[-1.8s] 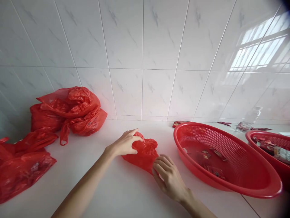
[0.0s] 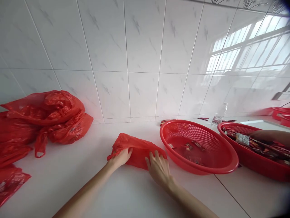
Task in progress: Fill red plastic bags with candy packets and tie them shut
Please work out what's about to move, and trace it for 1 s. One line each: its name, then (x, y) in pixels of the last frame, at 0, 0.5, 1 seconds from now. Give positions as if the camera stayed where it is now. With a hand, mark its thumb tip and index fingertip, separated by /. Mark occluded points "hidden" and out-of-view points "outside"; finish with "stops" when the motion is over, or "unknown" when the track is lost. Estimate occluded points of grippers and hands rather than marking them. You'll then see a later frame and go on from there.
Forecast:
small red plastic bag: (137, 151) (134, 156) (143, 165)
left hand: (132, 148)/(130, 153) (120, 162)/(129, 154) (133, 164)/(145, 163)
right hand: (148, 157)/(150, 159) (151, 155)/(153, 158) (156, 170)/(156, 167)

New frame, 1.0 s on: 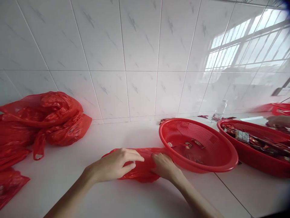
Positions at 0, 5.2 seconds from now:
small red plastic bag: (141, 165) (139, 157)
left hand: (132, 165)/(143, 163) (145, 193)/(151, 192)
right hand: (155, 170)/(155, 166) (193, 183)/(179, 173)

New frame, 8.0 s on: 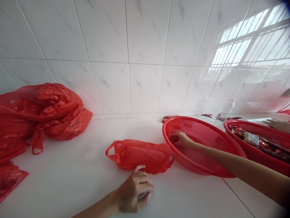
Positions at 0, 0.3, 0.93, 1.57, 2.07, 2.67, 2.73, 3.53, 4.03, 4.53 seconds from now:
handful of red candy packets: (175, 139) (186, 133) (184, 134) (181, 135) (177, 123) (142, 162) (143, 160) (144, 155) (143, 152) (144, 158)
left hand: (149, 193)/(153, 195) (149, 193)/(153, 195) (149, 192)/(153, 195) (149, 192)/(153, 196) (144, 181)/(153, 172) (142, 180)/(151, 182) (142, 180)/(150, 182) (141, 177)/(149, 181) (140, 178)/(148, 182) (142, 180)/(148, 185)
right hand: (174, 142)/(170, 140) (179, 129)/(175, 129) unknown

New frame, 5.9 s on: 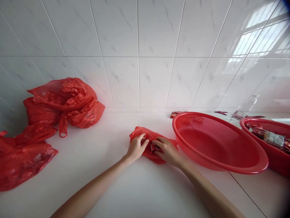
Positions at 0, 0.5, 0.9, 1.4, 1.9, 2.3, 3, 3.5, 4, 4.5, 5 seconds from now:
red candy packet with gold label: hidden (152, 139) (153, 142) (152, 146) (154, 143) (154, 142) (153, 139) (153, 139) (151, 146) stops
left hand: (147, 141)/(147, 135) (148, 143)/(150, 141) (154, 147)/(153, 140) (150, 142)/(153, 143) (151, 144)/(154, 142) (150, 143)/(153, 143) (152, 145)/(154, 146) (152, 145)/(155, 141) (150, 144)/(150, 139) (148, 141)/(148, 141) (151, 146)/(151, 142)
right hand: (156, 151)/(152, 145) (156, 143)/(153, 142) (156, 142)/(156, 143) (157, 141)/(160, 143) (158, 142)/(160, 136) (155, 145)/(155, 141) (157, 141)/(155, 142) (155, 144)/(154, 141) (152, 150)/(150, 145) (155, 145)/(154, 144) (155, 146)/(154, 144)

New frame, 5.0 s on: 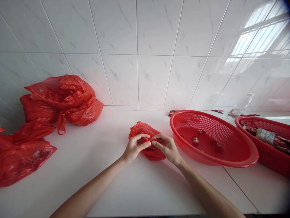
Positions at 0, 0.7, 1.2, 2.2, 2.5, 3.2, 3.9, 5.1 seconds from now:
left hand: (150, 142)/(150, 138) (149, 141)/(148, 140) (147, 137)/(149, 141) (148, 138)/(150, 138) (148, 139)/(149, 139) (149, 141)/(149, 138) (147, 137)/(148, 140) (130, 136)/(135, 127)
right hand: (153, 142)/(152, 140) (155, 139)/(155, 143) (156, 138)/(156, 143) (156, 139)/(156, 138) (157, 140)/(156, 137) (152, 144)/(151, 141) (152, 144)/(151, 143) (153, 150)/(147, 142)

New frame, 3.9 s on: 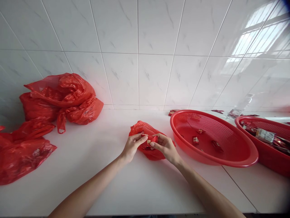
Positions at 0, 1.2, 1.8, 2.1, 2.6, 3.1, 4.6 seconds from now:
small red plastic bag: (149, 141) (148, 140) (147, 140) (146, 139) (147, 137) (146, 136) (140, 127)
left hand: (147, 136)/(148, 139) (130, 135)/(135, 126) (128, 132)/(133, 124) (127, 132)/(132, 124) (129, 132)/(134, 128) (126, 130)/(130, 122) (114, 83)/(110, 92)
right hand: (152, 143)/(151, 142) (153, 149)/(147, 141) (154, 147)/(150, 140) (152, 148)/(147, 143) (139, 152)/(137, 142) (145, 150)/(145, 143) (176, 91)/(172, 90)

